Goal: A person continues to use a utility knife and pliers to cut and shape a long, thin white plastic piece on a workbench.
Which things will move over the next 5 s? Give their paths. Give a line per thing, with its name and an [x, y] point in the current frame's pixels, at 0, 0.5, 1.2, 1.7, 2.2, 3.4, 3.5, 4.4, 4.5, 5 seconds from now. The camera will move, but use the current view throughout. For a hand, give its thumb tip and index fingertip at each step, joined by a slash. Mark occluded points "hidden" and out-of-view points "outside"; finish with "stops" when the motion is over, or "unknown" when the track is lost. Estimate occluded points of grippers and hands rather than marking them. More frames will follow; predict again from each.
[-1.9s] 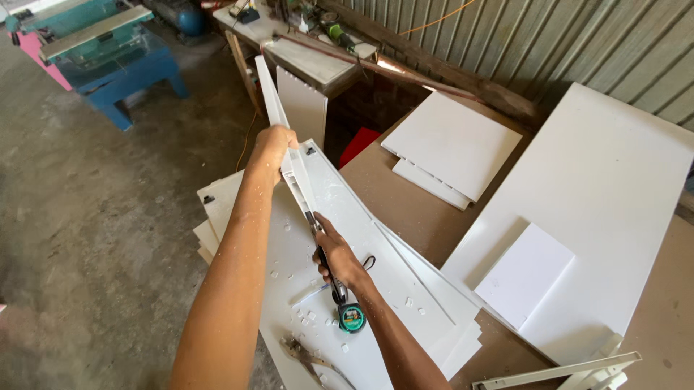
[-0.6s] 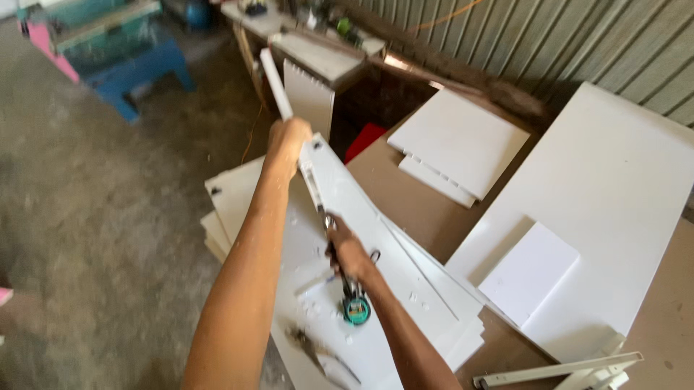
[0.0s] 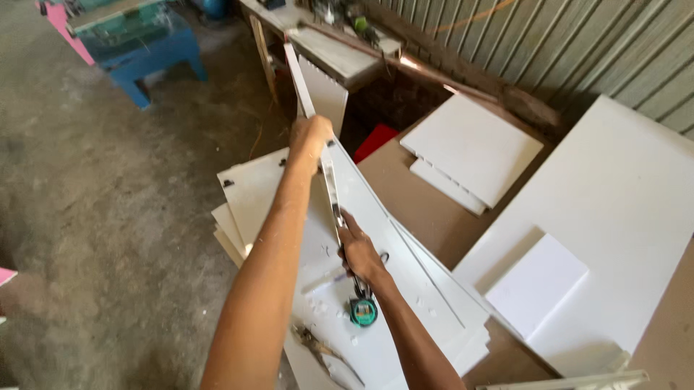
white hollow plastic panel: [314, 128] [316, 140] [316, 136] [322, 138] [322, 141] stops
silver and black utility knife: [349, 251] [366, 248] [359, 243] [367, 243] [362, 247] stops
left hand: [332, 143]/[325, 136] [339, 131]/[325, 125] [340, 128]/[325, 123] [345, 127]/[329, 122] [345, 123]/[333, 122] [338, 120]/[331, 120] [336, 121]/[328, 119] [338, 134]/[325, 124] [339, 136]/[327, 129] [349, 146]/[335, 136]
right hand: [343, 232]/[340, 217] [357, 226]/[351, 212] [358, 228]/[354, 216] [358, 223]/[356, 212] [357, 224]/[355, 210] [353, 228]/[349, 213] [354, 227]/[352, 212] [352, 223]/[348, 207] stops

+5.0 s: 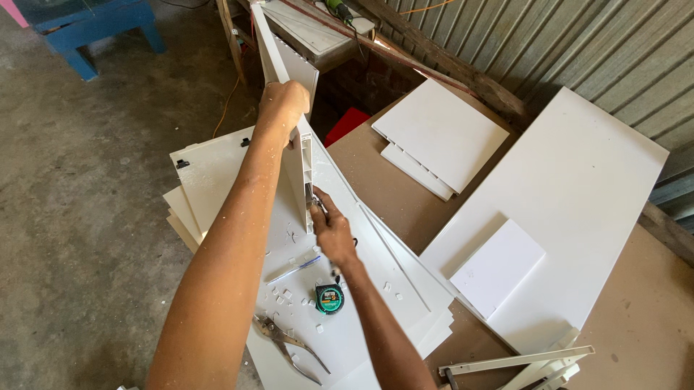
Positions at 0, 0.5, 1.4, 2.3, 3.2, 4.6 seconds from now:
white hollow plastic panel: [286, 121] [285, 121] [266, 113] [261, 114] [261, 115] [280, 174]
silver and black utility knife: [326, 232] [315, 235] [328, 225] [317, 240] [317, 239] [346, 312]
left hand: [314, 122]/[300, 112] [310, 124]/[296, 114] [280, 119]/[269, 111] [276, 120]/[265, 112] [279, 121]/[270, 113] [230, 236]/[240, 236]
right hand: [317, 214]/[312, 196] [311, 207]/[306, 195] [306, 215]/[307, 201] [303, 215]/[297, 202] [300, 210]/[298, 202] [348, 155]/[337, 141]

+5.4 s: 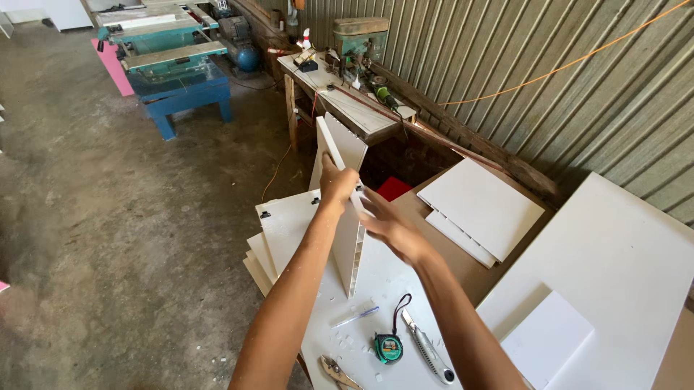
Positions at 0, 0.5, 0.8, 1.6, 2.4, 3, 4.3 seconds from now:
white hollow plastic panel: [340, 206] [352, 205] [353, 203] [353, 200] [358, 197] stops
silver and black utility knife: [427, 347] [424, 345] [427, 325] [413, 276] [415, 269] [409, 265] [397, 278]
left hand: [359, 185]/[327, 156] [359, 173]/[332, 147] [359, 176]/[334, 150] [370, 174]/[337, 151] [379, 174]/[348, 151] [377, 173]/[343, 150] [382, 186]/[352, 153]
right hand: [355, 218]/[367, 195] [417, 358]/[432, 339] [430, 321]/[421, 319] [401, 257]/[397, 233] [407, 246]/[402, 230] [404, 242]/[397, 227] [387, 247]/[376, 231]

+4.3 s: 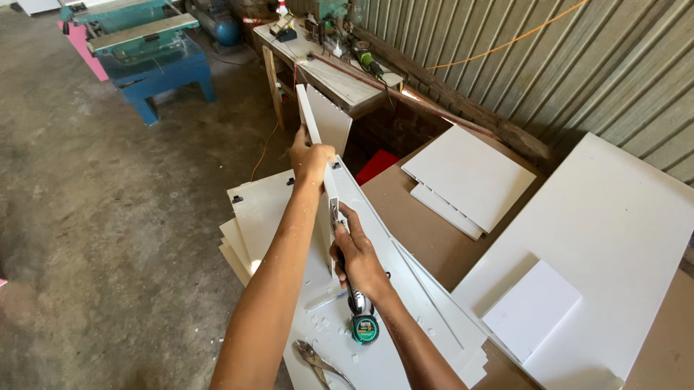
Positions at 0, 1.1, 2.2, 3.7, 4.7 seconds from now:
silver and black utility knife: [349, 265] [351, 279] [387, 347] stops
left hand: [341, 163]/[309, 129] [327, 159]/[311, 124] [315, 142]/[320, 120] [340, 229]/[323, 210] [320, 159]/[310, 121]
right hand: [342, 231]/[334, 214] [348, 242]/[348, 218] [314, 163]/[315, 150] [320, 170]/[312, 165] [338, 223]/[329, 201]

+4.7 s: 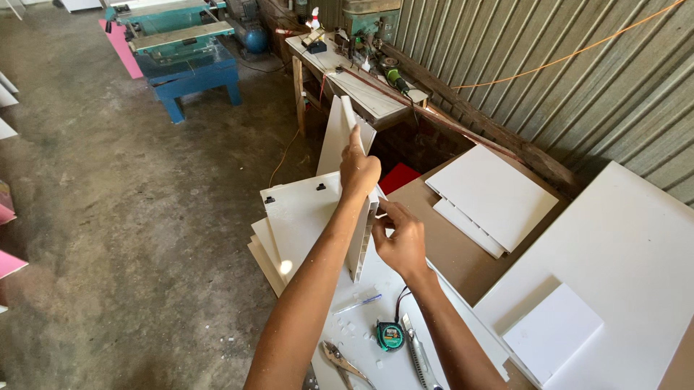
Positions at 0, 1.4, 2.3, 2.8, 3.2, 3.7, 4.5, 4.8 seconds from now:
white hollow plastic panel: [357, 190] [352, 192] [344, 188] [345, 182] [351, 185] [353, 186] [350, 178] [347, 180]
silver and black utility knife: [419, 353] [416, 326] [382, 261] [384, 254] [387, 259] [388, 257] [378, 247] [377, 247]
left hand: [366, 164]/[359, 128] [353, 171]/[331, 126] [353, 155]/[323, 131] [354, 173]/[325, 134] [355, 165]/[333, 128] [366, 158]/[338, 130] [371, 153]/[343, 133] [369, 152]/[340, 130]
right hand: [381, 227]/[375, 204] [430, 309]/[402, 296] [370, 241]/[360, 222] [370, 237]/[361, 217] [378, 241]/[373, 219] [384, 248]/[387, 217] [381, 238]/[383, 216] [379, 240]/[384, 217]

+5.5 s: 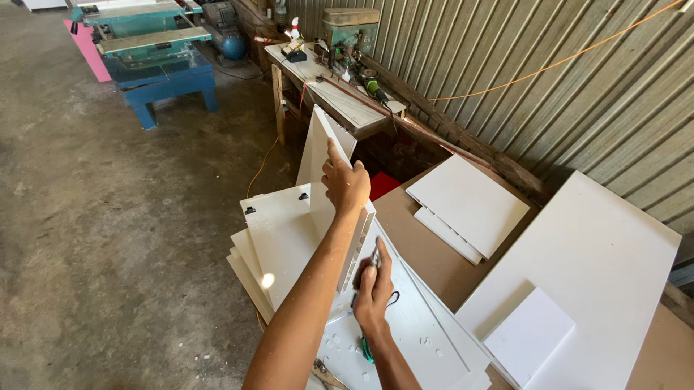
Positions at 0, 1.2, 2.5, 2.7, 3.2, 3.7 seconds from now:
silver and black utility knife: [370, 276] [372, 270] [376, 272] [377, 276] [377, 262] [370, 264]
right hand: [373, 273]/[380, 245] [364, 251]/[348, 227] [372, 248]/[356, 228] [372, 250]/[357, 230] [363, 252]/[359, 228] [358, 252]/[354, 228]

